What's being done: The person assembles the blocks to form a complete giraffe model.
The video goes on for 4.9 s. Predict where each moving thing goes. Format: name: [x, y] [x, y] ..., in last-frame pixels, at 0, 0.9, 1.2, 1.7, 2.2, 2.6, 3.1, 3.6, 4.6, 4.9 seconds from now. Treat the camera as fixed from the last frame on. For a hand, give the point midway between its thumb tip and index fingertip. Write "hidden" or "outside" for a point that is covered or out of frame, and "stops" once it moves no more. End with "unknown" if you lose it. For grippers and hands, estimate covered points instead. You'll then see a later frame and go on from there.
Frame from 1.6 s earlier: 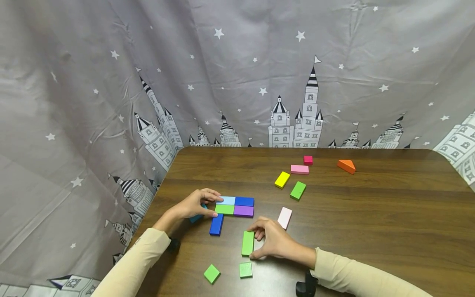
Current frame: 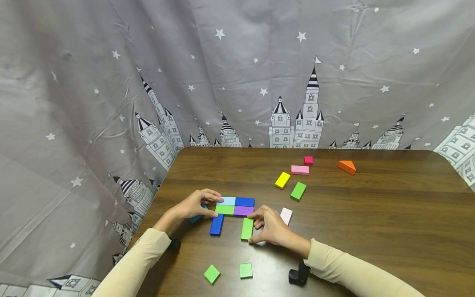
right hand: [240, 229] [240, 228] [240, 228] [239, 228] [239, 227] [239, 236] [237, 259] [237, 269] stops

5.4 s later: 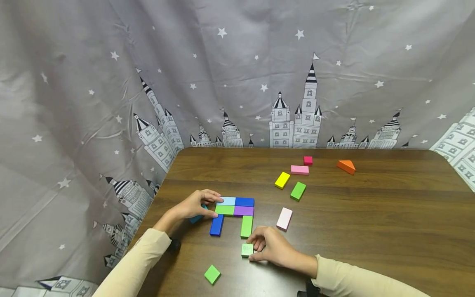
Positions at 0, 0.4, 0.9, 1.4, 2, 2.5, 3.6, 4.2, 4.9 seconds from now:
green square block: [247, 250] [247, 246] [251, 239] [249, 238] [244, 242] stops
left hand: [212, 207] [212, 207] [220, 203] [220, 203] [212, 207] [212, 206] [209, 186] [203, 185] [191, 198]
right hand: [240, 252] [239, 246] [249, 239] [249, 237] [238, 245] [239, 233] [234, 194] [228, 197] [229, 208]

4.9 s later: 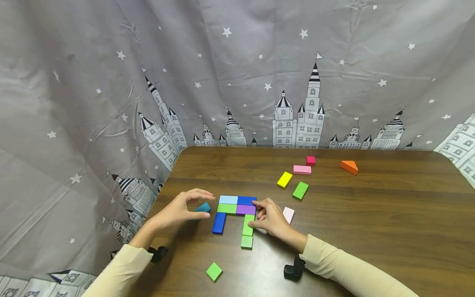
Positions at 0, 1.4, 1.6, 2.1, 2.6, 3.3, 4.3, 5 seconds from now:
green square block: [215, 271] [215, 271] [231, 265] [231, 265] [231, 252] [227, 237] stops
left hand: [204, 207] [221, 260] [221, 261] [221, 263] [220, 250] [215, 236] stops
right hand: [241, 213] [250, 207] stops

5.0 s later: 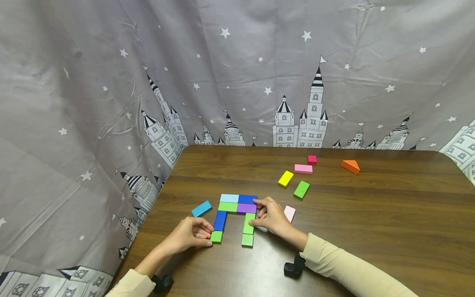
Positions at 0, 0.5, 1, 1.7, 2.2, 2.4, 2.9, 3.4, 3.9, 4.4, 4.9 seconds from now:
teal blue rectangular block: [202, 209] [202, 209] [202, 209] [202, 209] [202, 209] [202, 209] [205, 205] [209, 204] stops
left hand: [204, 237] [204, 236] [196, 219] [193, 210] [191, 211] [191, 211] [195, 206] [198, 205] [199, 206] [200, 206] [203, 202]

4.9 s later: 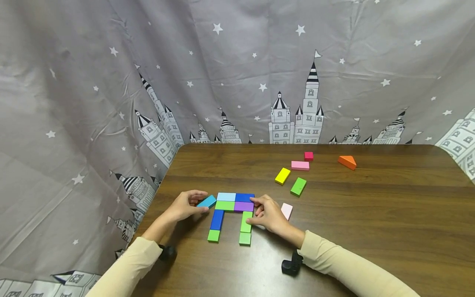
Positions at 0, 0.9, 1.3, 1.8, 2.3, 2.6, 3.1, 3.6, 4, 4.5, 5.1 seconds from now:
pale pink rectangular block: [286, 211] [286, 211] [286, 211] [286, 211] [286, 211] [286, 211] [286, 211] [283, 214] [283, 211] [272, 202] [265, 197]
left hand: [200, 201] [214, 199] stops
right hand: [239, 210] [239, 210] [239, 210] [251, 200] [273, 202] [274, 207] [276, 214] [277, 215] [275, 212] [266, 202] [259, 198]

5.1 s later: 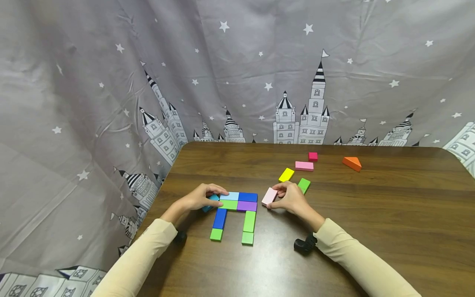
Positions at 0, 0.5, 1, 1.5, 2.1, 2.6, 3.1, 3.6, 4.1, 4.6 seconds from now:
right hand: [262, 198] [259, 197] [258, 196] [257, 196] [259, 190] [274, 173] [279, 173] stops

